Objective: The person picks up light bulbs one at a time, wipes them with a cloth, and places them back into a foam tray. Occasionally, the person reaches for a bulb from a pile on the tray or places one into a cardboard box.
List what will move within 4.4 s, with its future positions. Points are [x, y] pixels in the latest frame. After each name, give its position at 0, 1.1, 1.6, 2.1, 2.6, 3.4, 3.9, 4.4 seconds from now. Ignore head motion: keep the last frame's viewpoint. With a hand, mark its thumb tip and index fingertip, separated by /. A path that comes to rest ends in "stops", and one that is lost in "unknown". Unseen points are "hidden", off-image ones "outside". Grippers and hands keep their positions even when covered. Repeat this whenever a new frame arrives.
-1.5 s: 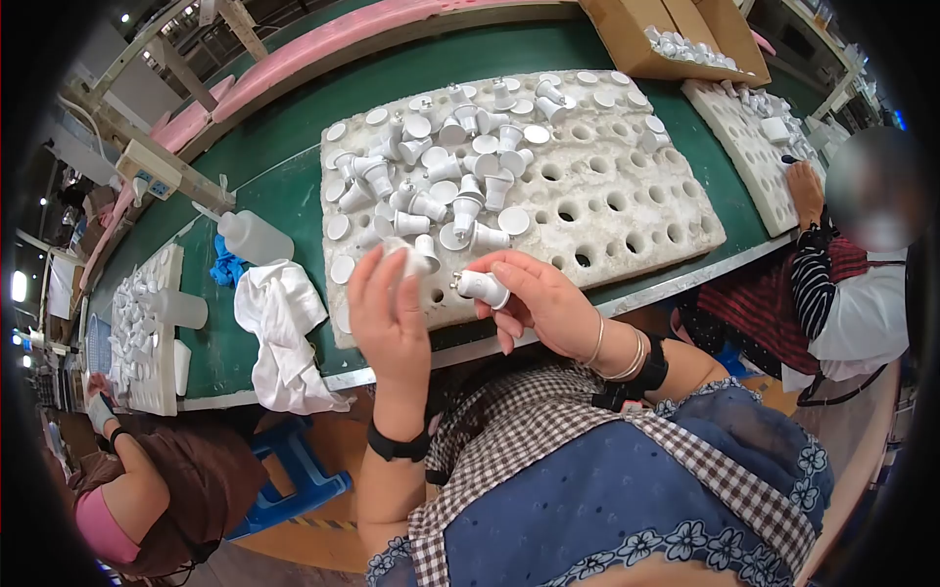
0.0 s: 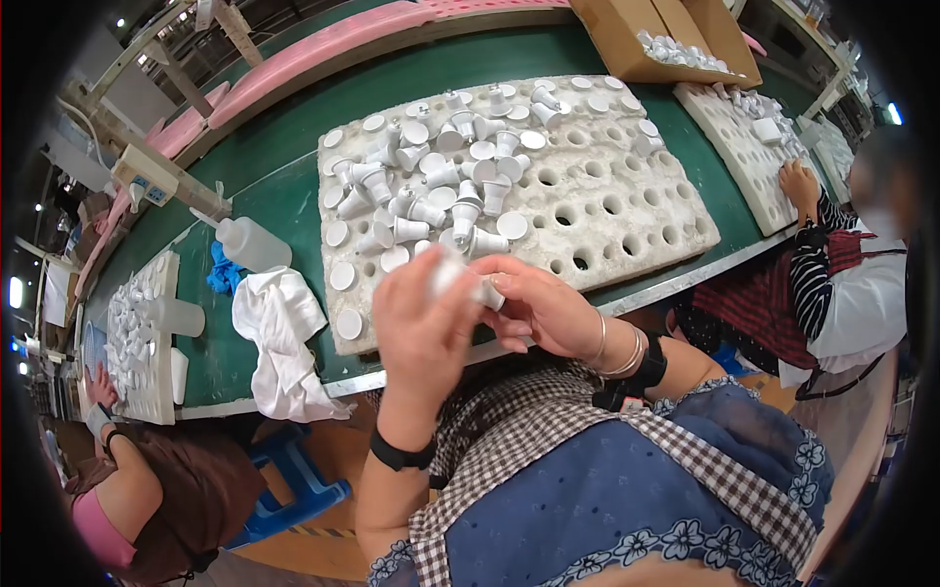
small white sponge: [448, 276] [358, 319] [343, 330] [328, 342] [396, 328] [384, 322] [413, 297] [403, 305]
white cloth: [286, 338] [413, 309] [291, 323] [283, 335] stops
white light bulb: [488, 293] [454, 340] [626, 57] hidden hidden hidden hidden hidden
white light bulb: [532, 139] [532, 139] [532, 139] [535, 140] [547, 118] [470, 295] [465, 305] [462, 317]
left hand: [475, 306]/[473, 274] [388, 307]/[367, 290] [281, 317]/[254, 289] [357, 337]/[318, 302] [403, 328]/[390, 303] [390, 327]/[376, 301] [439, 308]/[421, 288] [420, 315]/[411, 294]
right hand: [498, 276]/[464, 273] [462, 342]/[429, 308] [629, 52]/[619, 58] [550, 152]/[542, 132] [540, 139]/[547, 118] [461, 322]/[445, 244] [460, 325]/[451, 291] [466, 332]/[454, 304]

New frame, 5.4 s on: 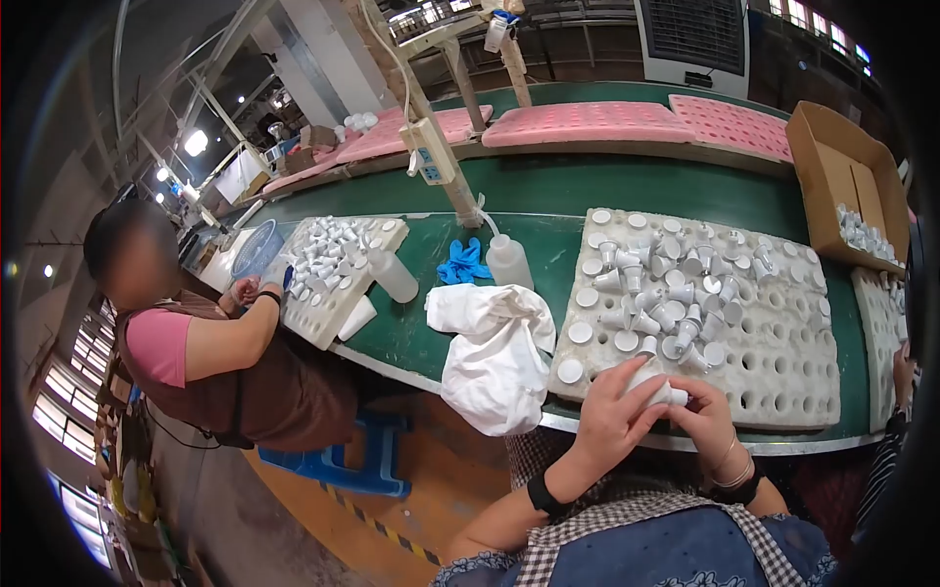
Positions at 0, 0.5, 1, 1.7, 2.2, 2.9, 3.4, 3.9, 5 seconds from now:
small white sponge: [648, 384] [659, 392] [637, 384] [623, 368] [658, 375] [647, 355] [675, 384] hidden [469, 306]
white light bulb: [674, 396] [679, 405] [666, 394] [672, 389] [674, 397] [688, 383] [698, 391] [686, 382] [825, 235]
left hand: [659, 405]/[661, 375] [666, 401]/[659, 368] [651, 397]/[639, 361] [620, 372]/[623, 352] [670, 400]/[675, 378] [652, 363]/[653, 343] [682, 400]/[684, 374] [513, 361]/[499, 343] [478, 299]/[460, 281]
right hand: [669, 412]/[662, 392] [667, 410]/[665, 364] [660, 414]/[669, 358] [669, 409]/[678, 354] [687, 382]/[661, 368] [688, 394]/[681, 363] [691, 396]/[697, 353] [702, 374]/[674, 355] [830, 229]/[820, 238]

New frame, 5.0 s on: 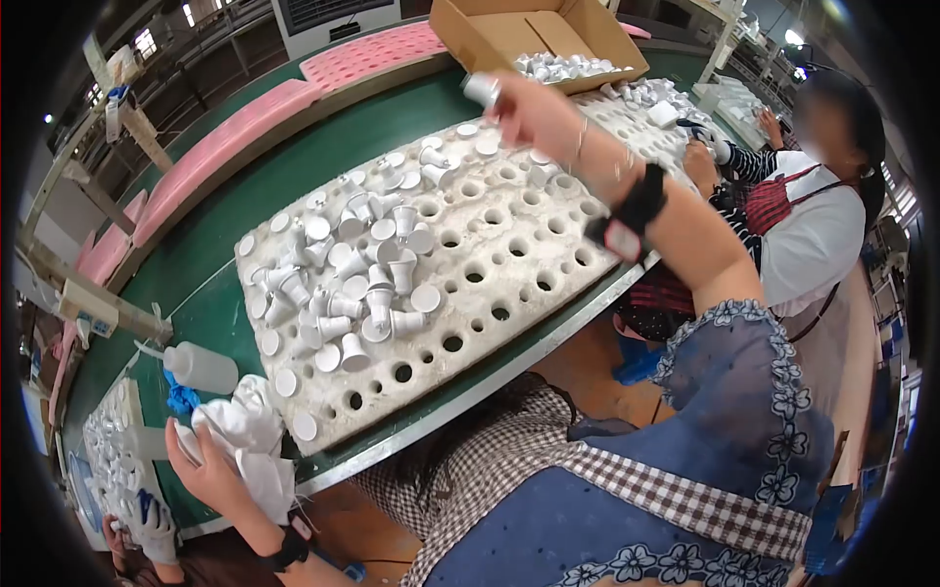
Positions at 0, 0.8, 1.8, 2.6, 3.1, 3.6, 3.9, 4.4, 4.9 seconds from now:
small white sponge: [188, 442] [278, 477] [391, 392] [391, 394] [356, 400] [346, 413] [344, 404] [364, 416] [342, 423]
white light bulb: [420, 241] [408, 243] hidden hidden [402, 362] [401, 348] [396, 389] [390, 402] [390, 393]
left hand: [187, 431]/[166, 426] [294, 465]/[252, 447] [418, 407]/[400, 386] [418, 411]/[400, 388] [382, 416]/[352, 392] [372, 423]/[339, 403] [370, 410]/[340, 391] [381, 419]/[352, 398] [358, 421]/[325, 395]
right hand: [488, 80]/[479, 98] [426, 252]/[400, 234] [397, 407]/[382, 388] [401, 409]/[377, 390] [403, 389]/[379, 363] [404, 373]/[374, 344] [407, 411]/[354, 357] [403, 419]/[347, 367] [388, 375]/[355, 373]

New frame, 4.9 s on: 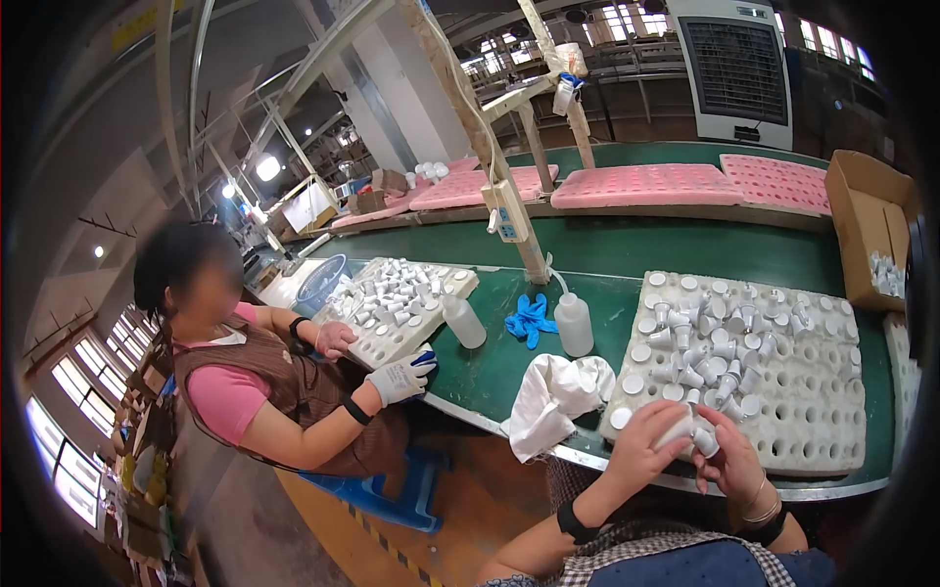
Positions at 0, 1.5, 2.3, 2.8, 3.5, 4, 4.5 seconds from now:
small white sponge: [676, 431] [667, 421] [653, 399] [625, 381] [568, 368] [531, 358] [580, 399]
white cloth: [555, 399] [555, 399] [555, 399] [555, 399] [662, 415] [558, 373] [538, 370]
white light bulb: [705, 440] [705, 429] [712, 441] [716, 437] [810, 348] [848, 292] hidden
left hand: [685, 438]/[684, 408] [673, 424]/[671, 396] [664, 411]/[664, 396] [634, 396]/[632, 382] [679, 451]/[677, 412] [545, 352]/[522, 334] [599, 401]/[578, 369]
right hand: [721, 426]/[699, 412] [716, 433]/[702, 413] [730, 431]/[702, 420] [732, 432]/[710, 415] [682, 449]/[690, 398] [855, 292]/[851, 285] [789, 361]/[787, 352]

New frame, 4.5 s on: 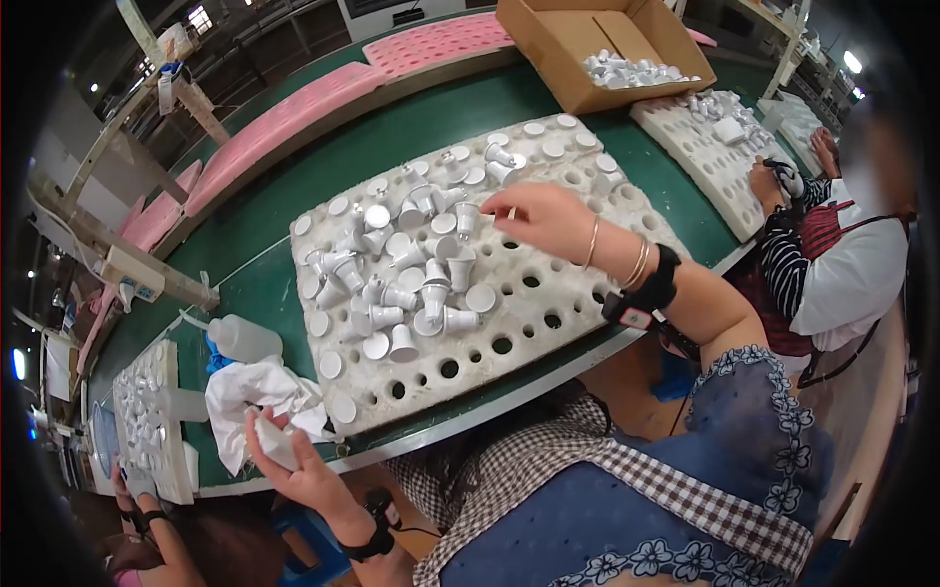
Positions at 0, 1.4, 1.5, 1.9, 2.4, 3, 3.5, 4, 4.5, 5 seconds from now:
small white sponge: [275, 443] [424, 389] [406, 383] [399, 381] [370, 384] [420, 380] [398, 390] [413, 395] [418, 404] [408, 406]
white light bulb: [466, 219] [458, 382] [441, 382] [442, 387] [444, 378] [455, 380] [448, 365] [460, 375] [450, 384] [457, 389]
left hand: [294, 429]/[249, 414] [449, 408]/[430, 379] [430, 397]/[408, 370] [416, 385]/[404, 369] [394, 388]/[375, 369] [448, 395]/[443, 373] [427, 408]/[405, 380] [440, 411]/[415, 385] [432, 404]/[410, 379] [433, 415]/[408, 387]
right hand: [500, 226]/[493, 214] [442, 397]/[428, 381] [447, 399]/[434, 382] [447, 393]/[428, 376] [450, 391]/[426, 371] [450, 392]/[433, 377] [451, 384]/[424, 363] [455, 398]/[420, 364] [452, 407]/[413, 356] [452, 377]/[419, 369]

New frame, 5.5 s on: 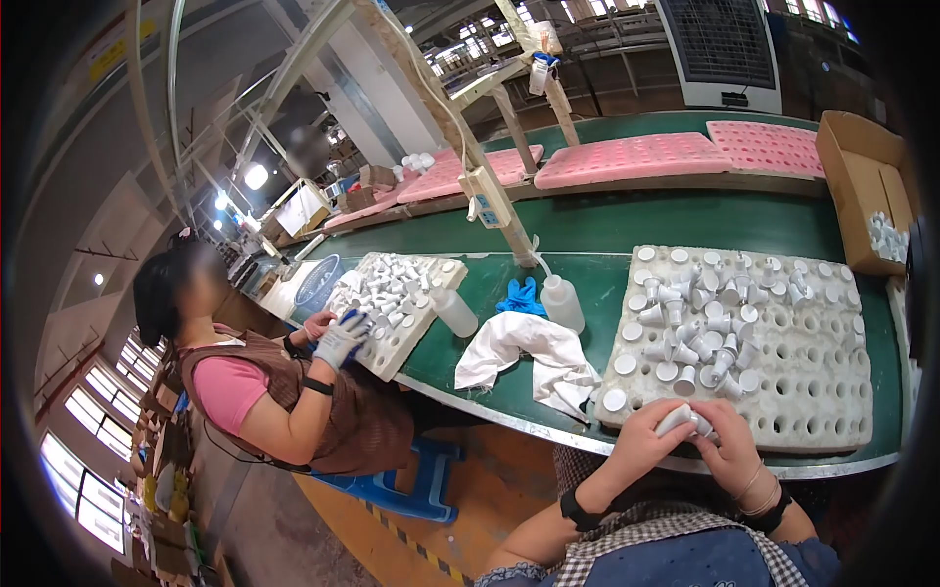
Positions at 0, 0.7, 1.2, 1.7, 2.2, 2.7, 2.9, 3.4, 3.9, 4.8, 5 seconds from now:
small white sponge: [674, 421] [693, 403] [678, 415] [712, 405] [679, 410] [687, 413] stops
white light bulb: [702, 426] [697, 425] [698, 421] [709, 425] [797, 349] [852, 309] [870, 294] [880, 326] [898, 252] hidden hidden
left hand: [689, 429]/[686, 405] [704, 425]/[706, 405] [696, 421]/[694, 406] [721, 428]/[725, 404] [683, 420]/[685, 395] [694, 426]/[693, 399] [695, 427]/[694, 400] [694, 431]/[692, 403] [696, 431]/[693, 404] [693, 434]/[698, 401] [686, 439]/[696, 404]
right hand: [700, 428]/[699, 391] [720, 411]/[696, 397] [708, 428]/[708, 386] [731, 402]/[703, 394] [814, 337]/[796, 342] [841, 259]/[833, 252] [818, 296]/[810, 289] [879, 335]/[880, 328] [900, 264]/[895, 248] [740, 407]/[737, 373] [744, 409]/[744, 373]

